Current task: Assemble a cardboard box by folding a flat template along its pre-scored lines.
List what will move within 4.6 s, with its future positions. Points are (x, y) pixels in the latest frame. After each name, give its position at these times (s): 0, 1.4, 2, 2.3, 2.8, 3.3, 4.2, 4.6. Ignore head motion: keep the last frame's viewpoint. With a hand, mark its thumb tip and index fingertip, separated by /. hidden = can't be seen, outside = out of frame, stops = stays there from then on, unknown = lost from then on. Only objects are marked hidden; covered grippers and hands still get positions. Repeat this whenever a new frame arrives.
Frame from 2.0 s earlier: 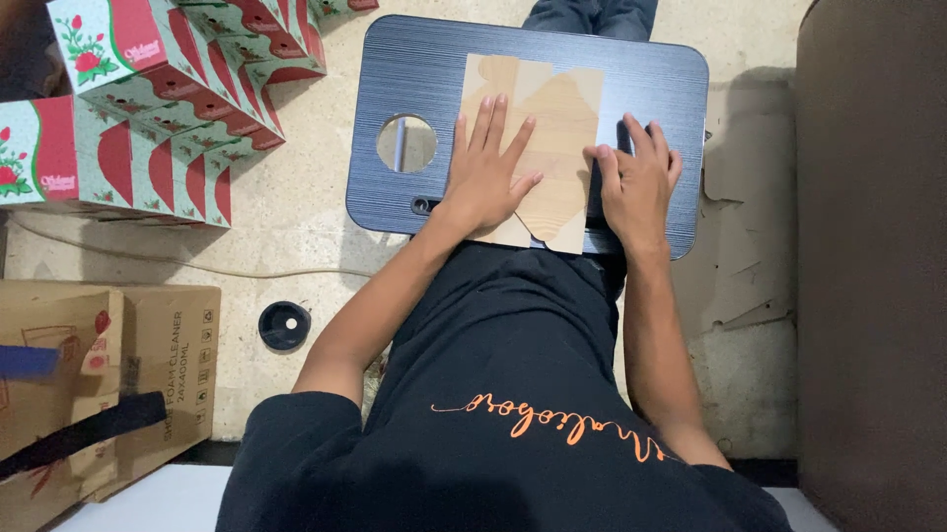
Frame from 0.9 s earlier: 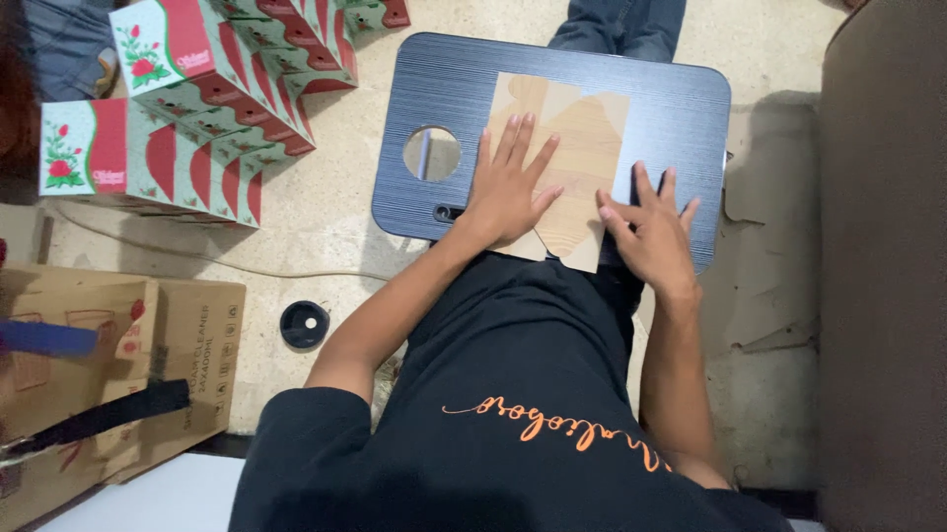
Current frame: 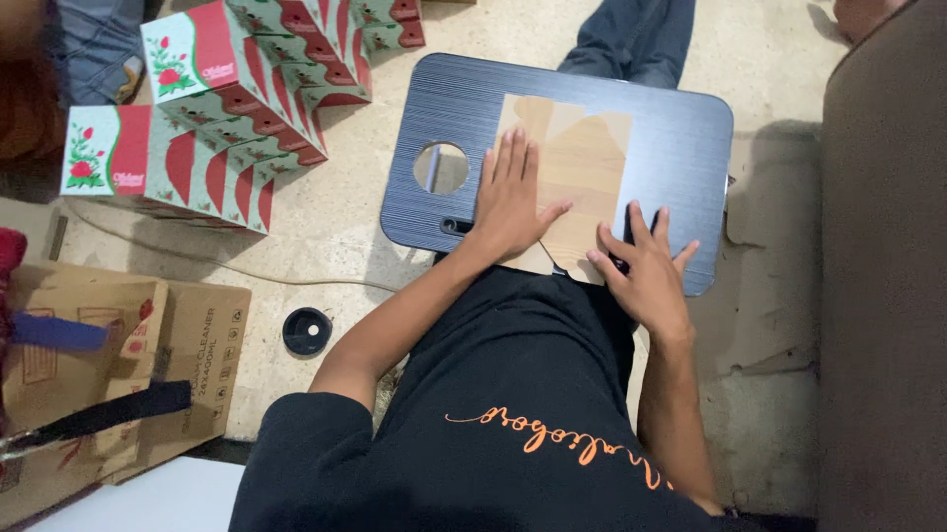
brown cardboard box template: (562, 186) (557, 177) (622, 178) (669, 173) (618, 174) (607, 170) (584, 168) (607, 126)
left hand: (572, 206)/(533, 145) (574, 165)/(578, 146) (673, 256)/(650, 251) (671, 244)/(652, 243) (601, 246)/(584, 267) (574, 228)/(573, 266) (588, 253)/(562, 279) (536, 215)/(522, 245)
right hand: (587, 252)/(596, 227) (591, 246)/(606, 216) (639, 243)/(605, 258) (689, 217)/(646, 225) (595, 242)/(597, 286) (593, 221)/(580, 275) (661, 227)/(614, 236) (617, 234)/(620, 240)

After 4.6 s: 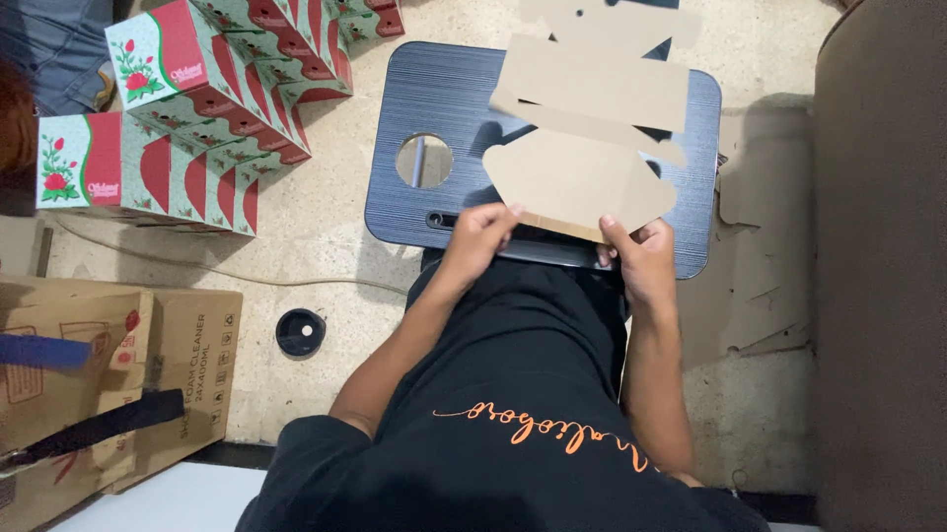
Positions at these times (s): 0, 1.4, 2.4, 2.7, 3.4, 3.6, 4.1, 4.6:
left hand: (521, 206)/(508, 238) (574, 251)/(585, 178) (577, 254)/(580, 193) stops
right hand: (604, 221)/(608, 228) (575, 225)/(581, 229) (584, 253)/(578, 244) (588, 234)/(581, 223) (583, 216)/(614, 159) (588, 197)/(613, 163) (595, 196)/(608, 167) (598, 189)/(608, 171)

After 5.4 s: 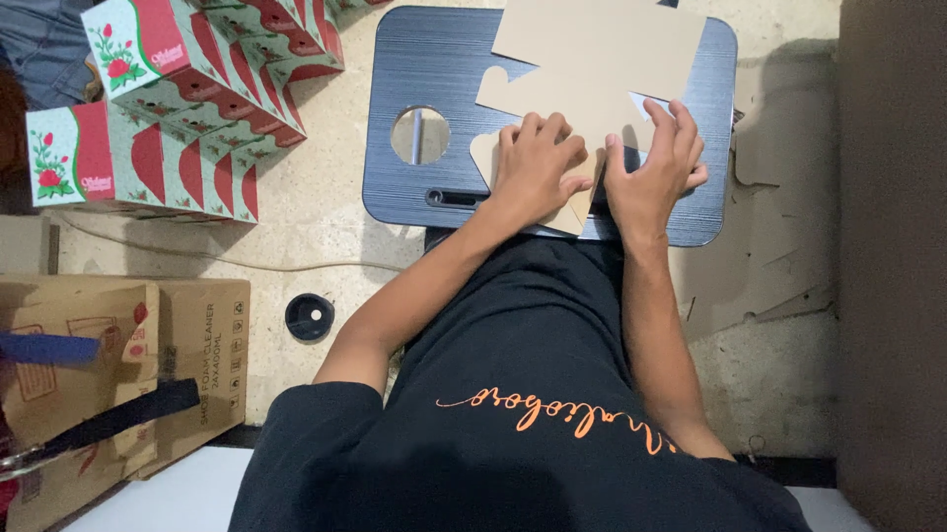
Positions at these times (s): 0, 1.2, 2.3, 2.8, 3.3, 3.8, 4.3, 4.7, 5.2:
brown cardboard box template: (580, 81) (583, 84) (568, 86) (570, 89) (572, 86) (569, 86) (562, 93) (553, 95) (560, 108)
left hand: (587, 184)/(577, 163) (579, 180)/(587, 128) (577, 175)/(582, 124) (579, 179)/(582, 127) (579, 177)/(581, 124) (568, 171)/(577, 126) (578, 176)/(586, 149) (586, 209)/(572, 148) (544, 208)/(549, 155)
right hand: (613, 142)/(644, 108) (586, 146)/(627, 94) (562, 208)/(597, 147) (575, 170)/(619, 76) (592, 123)/(622, 78) (574, 200)/(582, 151) (493, 283)/(487, 231) (493, 293)/(485, 245) (572, 269)/(579, 212)

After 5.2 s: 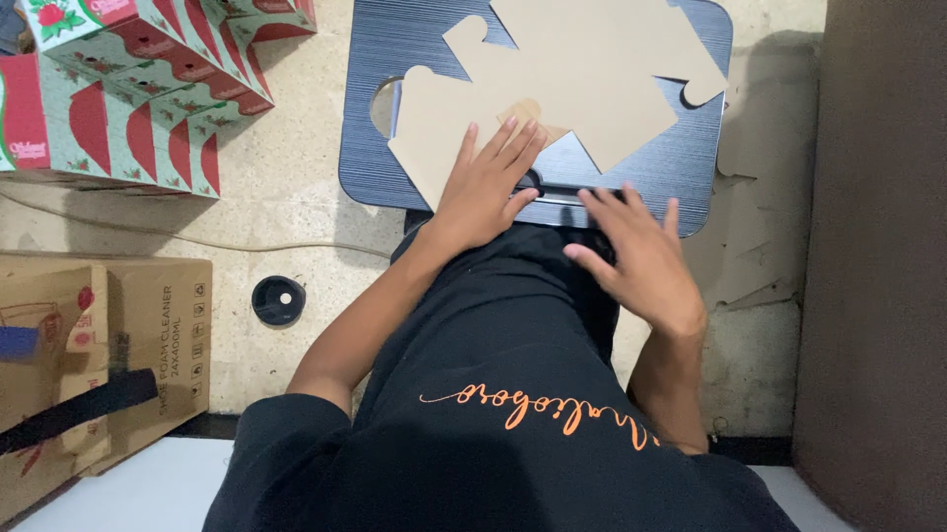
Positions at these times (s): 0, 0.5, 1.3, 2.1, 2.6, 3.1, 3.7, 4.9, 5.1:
brown cardboard box template: (559, 86) (551, 110) (546, 110) (542, 103) (541, 102) (542, 101) (546, 101) (546, 85) (546, 83)
left hand: (538, 191)/(545, 136) (529, 205)/(540, 156) (528, 205)/(539, 163) (541, 204)/(550, 165) (558, 203)/(556, 157) (559, 200)/(557, 155) (554, 190)/(559, 150) (502, 166)/(522, 149) (502, 164)/(520, 145)
right hand: (567, 257)/(576, 198) (563, 261)/(579, 198) (572, 243)/(607, 179) (558, 218)/(595, 141) (546, 219)/(581, 145) (561, 193)/(608, 126) (617, 127)/(695, 84) (504, 205)/(541, 143) (496, 226)/(527, 159)

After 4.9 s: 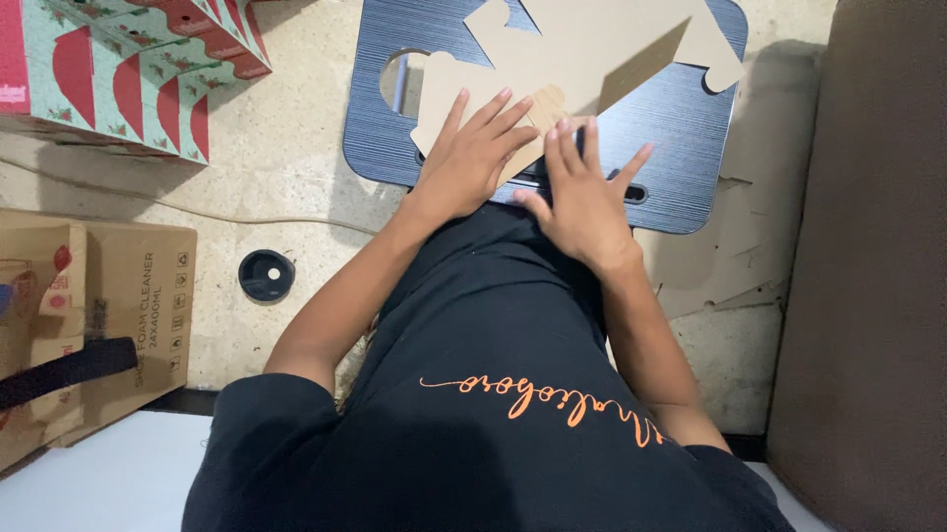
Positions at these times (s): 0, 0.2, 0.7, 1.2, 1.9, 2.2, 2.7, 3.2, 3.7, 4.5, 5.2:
brown cardboard box template: (565, 68) (565, 66) (563, 56) (564, 50) (526, 77) (525, 71) (525, 72) (524, 70) (540, 51) (582, 46) (592, 67)
left hand: (513, 149)/(535, 133) (513, 147)/(533, 128) (515, 151)/(534, 132) (515, 146)/(533, 129) (570, 173)/(592, 125) (575, 173)/(581, 132) (593, 160)/(586, 120) (591, 163)/(582, 133) (579, 145)/(583, 126) (562, 146)/(572, 158) (591, 169)/(550, 166)
right hand: (513, 188)/(554, 128) (504, 209)/(538, 144) (537, 180)/(587, 120) (594, 85)/(655, 33) (595, 241)/(603, 173) (639, 168)/(646, 149) (606, 161)/(628, 126) (662, 180)/(636, 128) (648, 164)/(669, 110) (665, 154)/(724, 112) (636, 167)/(639, 171)

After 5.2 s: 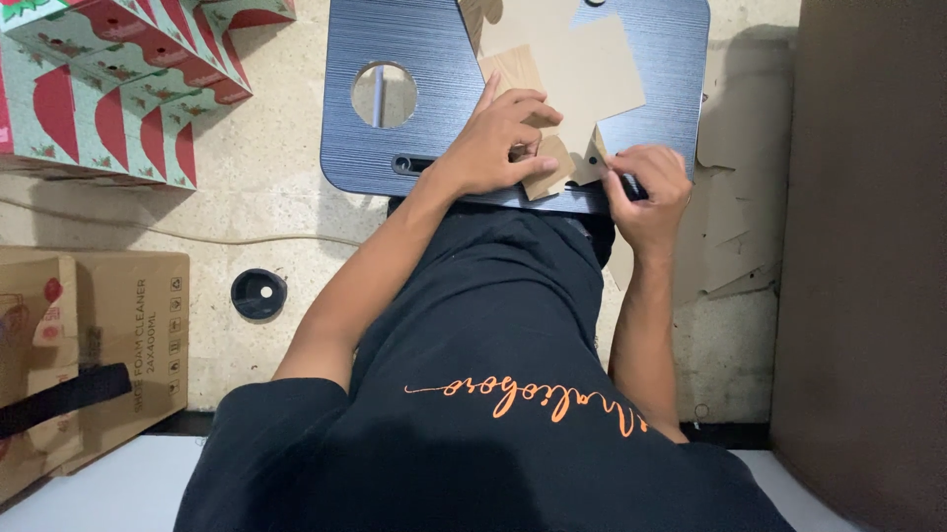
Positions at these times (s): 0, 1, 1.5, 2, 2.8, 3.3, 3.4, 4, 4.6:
brown cardboard box template: (550, 66) (544, 63) (558, 69) (557, 70) (562, 77) (577, 76) stops
left hand: (559, 166)/(520, 167) (537, 149)/(550, 102) (544, 164)/(540, 98) (543, 164)/(539, 101) (541, 175)/(545, 110) (537, 184)/(549, 121) (538, 184)/(549, 121) (540, 183)/(541, 97) (539, 181)/(542, 97)
right hand: (603, 161)/(606, 165) (566, 193)/(567, 168) (540, 234)/(538, 198) (558, 175)/(549, 155) (572, 169)/(595, 119) (652, 148)/(657, 121) (671, 149)/(665, 123) (626, 160)/(626, 124) (527, 179)/(547, 121)

